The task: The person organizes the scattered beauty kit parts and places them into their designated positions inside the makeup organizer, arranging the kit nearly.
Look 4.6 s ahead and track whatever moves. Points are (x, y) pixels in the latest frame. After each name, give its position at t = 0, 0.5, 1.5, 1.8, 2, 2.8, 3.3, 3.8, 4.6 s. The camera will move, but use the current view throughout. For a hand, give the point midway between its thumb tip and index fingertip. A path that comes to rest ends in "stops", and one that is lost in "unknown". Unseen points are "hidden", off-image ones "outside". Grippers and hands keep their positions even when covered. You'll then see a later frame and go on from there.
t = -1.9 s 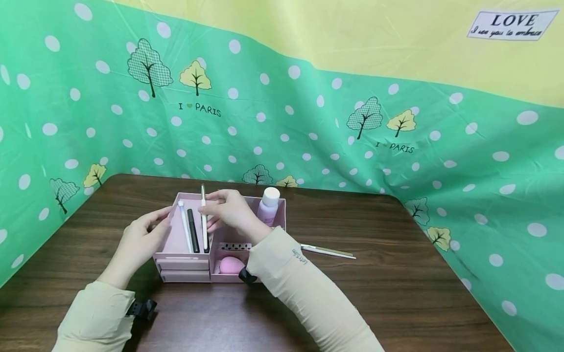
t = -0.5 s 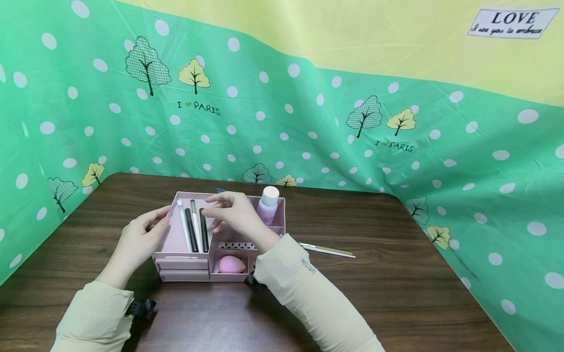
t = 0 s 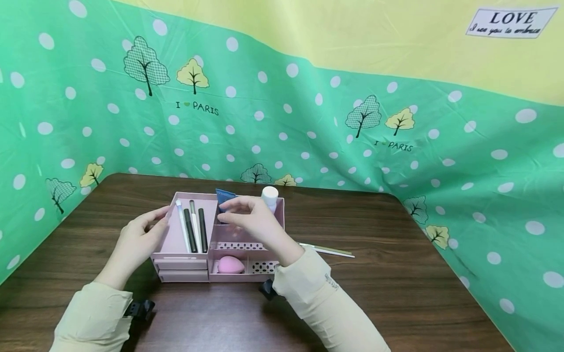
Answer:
right hand: (226, 214) (252, 223) (304, 243) (312, 245) (318, 247) (327, 249) (330, 252) stops

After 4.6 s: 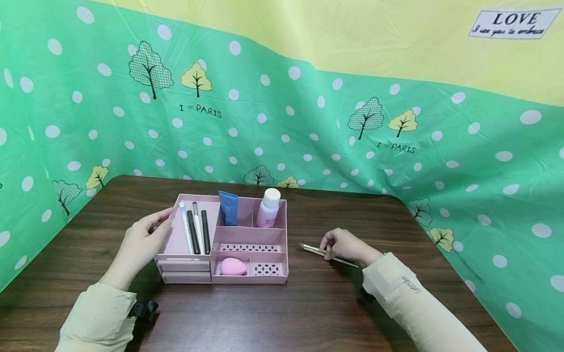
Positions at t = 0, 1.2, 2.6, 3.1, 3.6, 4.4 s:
gold makeup brush: (323, 251) (315, 241) (273, 229) (244, 224) (221, 213) (204, 218)
right hand: (333, 257) (321, 246) (278, 223) (248, 215) (226, 207) (206, 214)

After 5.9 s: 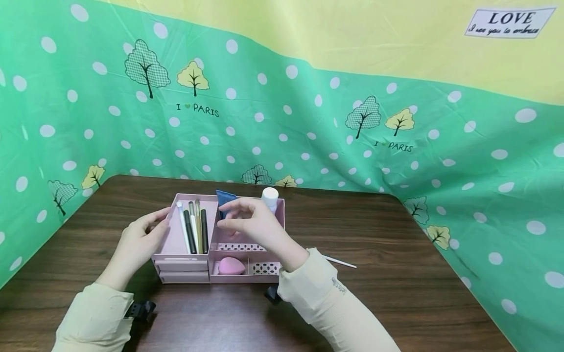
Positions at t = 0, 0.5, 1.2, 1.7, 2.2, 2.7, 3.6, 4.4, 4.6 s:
right hand: (226, 218) (252, 220) (294, 225) (312, 235) (320, 243) (326, 248) (329, 258) stops

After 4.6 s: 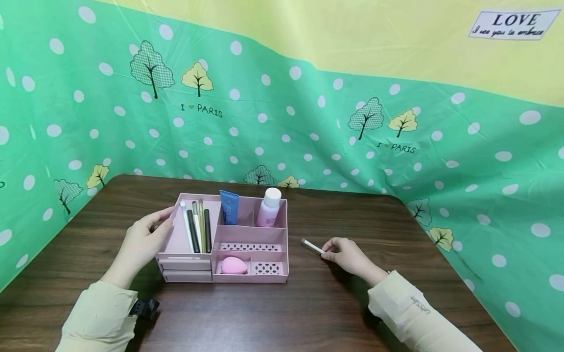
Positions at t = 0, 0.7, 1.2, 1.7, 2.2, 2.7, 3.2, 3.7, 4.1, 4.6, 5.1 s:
slim white makeup brush: (327, 255) (323, 249) (309, 250) (286, 245) (257, 240) (233, 229) (217, 220) (209, 217) (207, 220) (203, 223) (200, 225)
right hand: (332, 256) (325, 247) (311, 244) (289, 237) (260, 227) (235, 217) (221, 209) (213, 206) stops

